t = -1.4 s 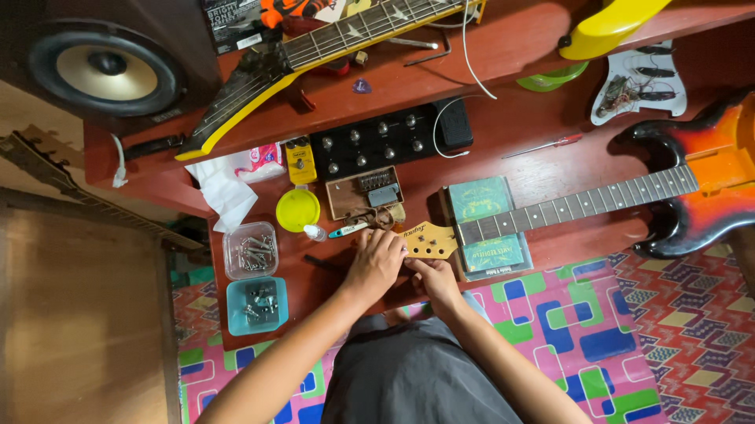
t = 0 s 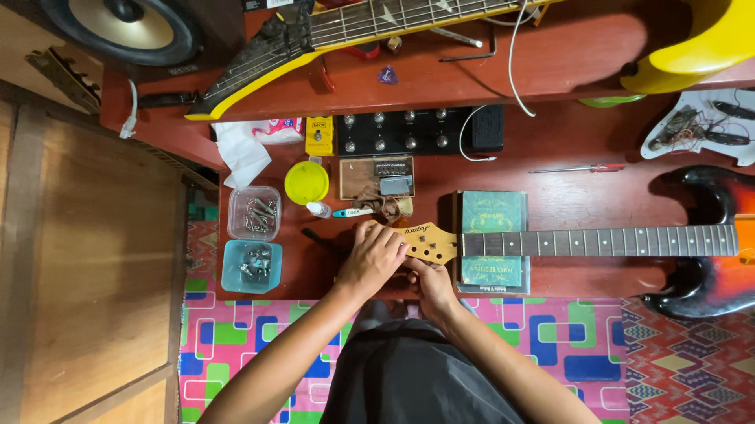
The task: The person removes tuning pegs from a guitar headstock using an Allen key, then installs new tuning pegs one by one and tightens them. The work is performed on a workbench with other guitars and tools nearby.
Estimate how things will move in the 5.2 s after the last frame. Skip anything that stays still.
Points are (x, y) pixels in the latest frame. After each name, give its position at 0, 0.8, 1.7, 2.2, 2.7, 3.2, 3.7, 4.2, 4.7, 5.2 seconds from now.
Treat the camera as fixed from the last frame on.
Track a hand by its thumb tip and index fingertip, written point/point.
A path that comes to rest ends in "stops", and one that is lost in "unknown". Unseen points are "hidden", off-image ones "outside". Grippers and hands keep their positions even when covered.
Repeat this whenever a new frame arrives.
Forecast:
black Y-shaped socket wrench: (330, 247) (330, 247) (330, 247) (330, 247) (330, 247) (330, 247) (330, 247) (330, 247) (335, 254) (341, 272)
chrome tuning peg: hidden hidden (398, 255) (392, 285) (256, 270) (235, 262) (220, 267) (248, 263) hidden hidden
small chrome tuner bushing nut: hidden hidden hidden (370, 255) (217, 266) (227, 263) (216, 267) hidden hidden hidden
left hand: (408, 243)/(400, 243) (402, 250)/(401, 247) (399, 247)/(397, 236) (374, 265)/(363, 259) (216, 271)/(215, 269) (227, 269)/(223, 272) (225, 271)/(219, 265) (197, 276)/(195, 272) (232, 312)/(235, 310) (327, 299)/(340, 301)
right hand: (401, 260)/(408, 266) (401, 261)/(412, 269) (394, 262)/(401, 271) (403, 299)/(393, 300) (262, 274)/(263, 273) (239, 270)/(241, 259) (223, 275)/(226, 266) (246, 271)/(253, 269) (321, 253)/(348, 265) (330, 276)/(340, 282)

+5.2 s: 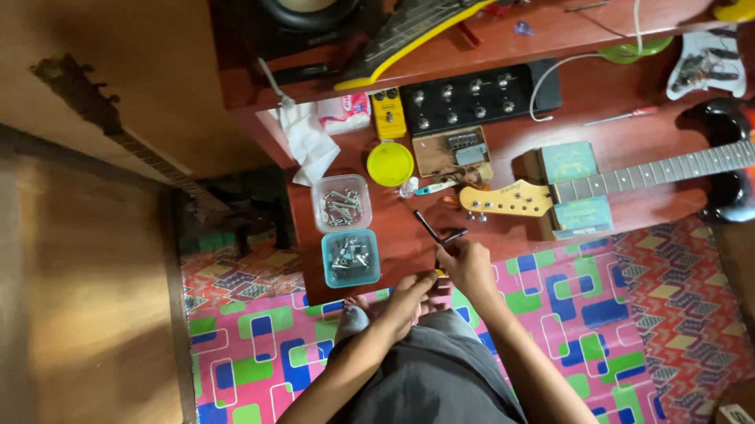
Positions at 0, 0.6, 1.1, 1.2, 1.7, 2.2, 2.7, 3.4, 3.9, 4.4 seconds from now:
black Y-shaped socket wrench: (441, 244) (517, 237) (530, 191) (527, 187) (508, 184) (496, 188) (505, 198) (515, 187) (503, 179) (506, 191)
left hand: (442, 271)/(443, 275) (496, 265)/(495, 257) (516, 222)/(513, 215) (514, 210)/(513, 206) (503, 214)/(496, 204) (454, 177)/(442, 165) (484, 154)/(479, 186) (552, 213)/(526, 199) (500, 177)/(500, 155) (439, 166)/(485, 179)
right hand: (434, 250)/(440, 255) (517, 240)/(513, 247) (532, 203)/(526, 199) (529, 200)/(527, 199) (515, 187)/(509, 185) (496, 196)/(491, 190) (568, 185)/(541, 171) (486, 128)/(486, 130) (522, 162)/(525, 133) (533, 193)/(530, 193)

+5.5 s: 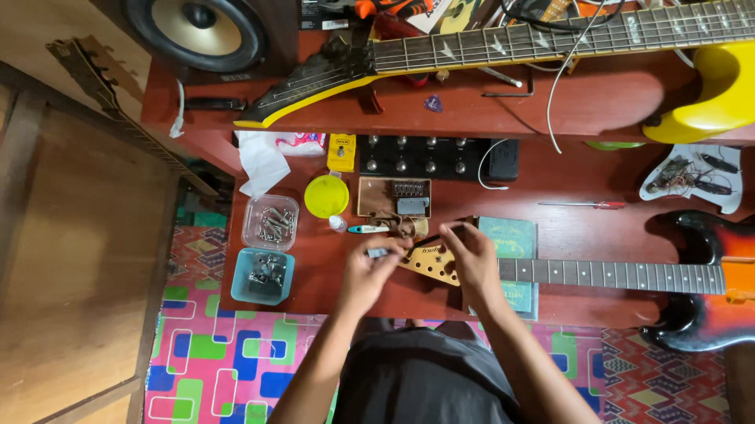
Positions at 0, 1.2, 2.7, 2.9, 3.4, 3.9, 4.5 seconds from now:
black Y-shaped socket wrench: (414, 245) (405, 252) (357, 264) (349, 255) (352, 245) stops
chrome tuning peg: (387, 271) (387, 271) (387, 271) (387, 271) (387, 271) (400, 271) (415, 270)
left hand: (402, 257)/(403, 254) (403, 274)/(389, 233) (362, 292)/(358, 266) (358, 288)/(356, 261) (360, 281)/(360, 262) (401, 267)/(412, 258) (412, 262)/(406, 257)
right hand: (442, 229)/(440, 230) (409, 216)/(413, 239) (401, 236)/(391, 238) (397, 240)/(409, 257) (410, 241)/(422, 253) (412, 294)/(418, 289) (399, 274)/(398, 279)

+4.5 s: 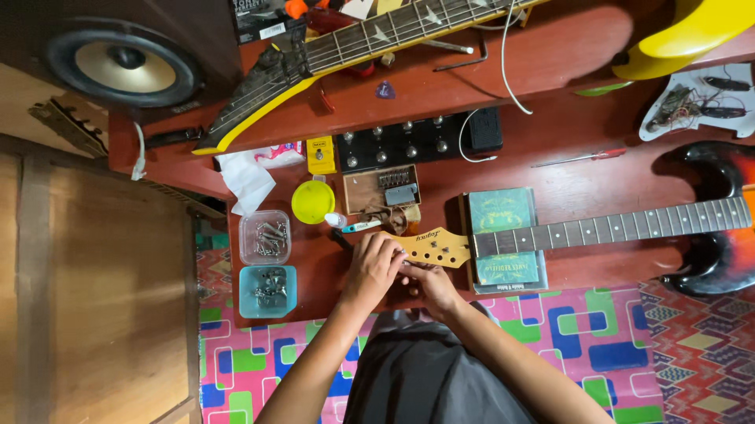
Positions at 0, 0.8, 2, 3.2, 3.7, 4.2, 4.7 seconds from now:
right hand: (397, 267)/(398, 271) (393, 271)/(401, 269) (398, 268)/(407, 261) stops

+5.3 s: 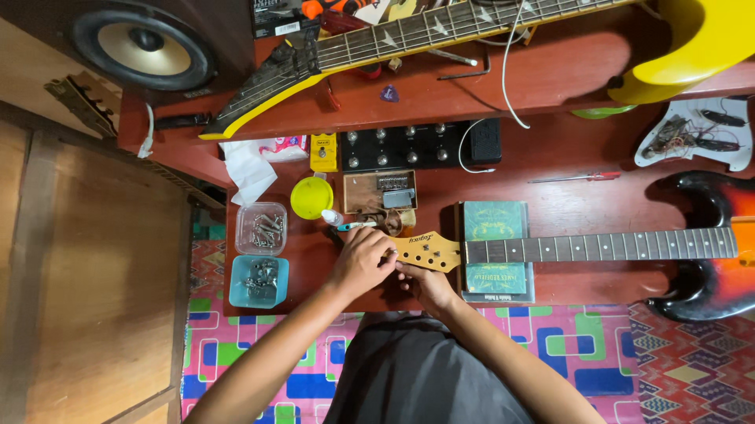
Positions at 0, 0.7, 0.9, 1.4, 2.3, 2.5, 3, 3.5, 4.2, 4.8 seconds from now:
left hand: (393, 251)/(392, 249) (396, 255)/(395, 250) (393, 254)/(393, 252) (389, 257)/(395, 252) (394, 255)/(392, 251) (400, 252)/(390, 250) (395, 255)/(396, 254) (394, 254)/(396, 250) (396, 253)/(397, 248) (379, 260)/(384, 258)
right hand: (389, 265)/(397, 263) (390, 266)/(398, 263) (391, 263)/(400, 262) (390, 262)/(399, 264) (391, 263)/(400, 266) (393, 267)/(400, 269) (391, 263)/(401, 268) (390, 264)/(400, 267) (391, 259)/(402, 262) (395, 280)/(396, 280)

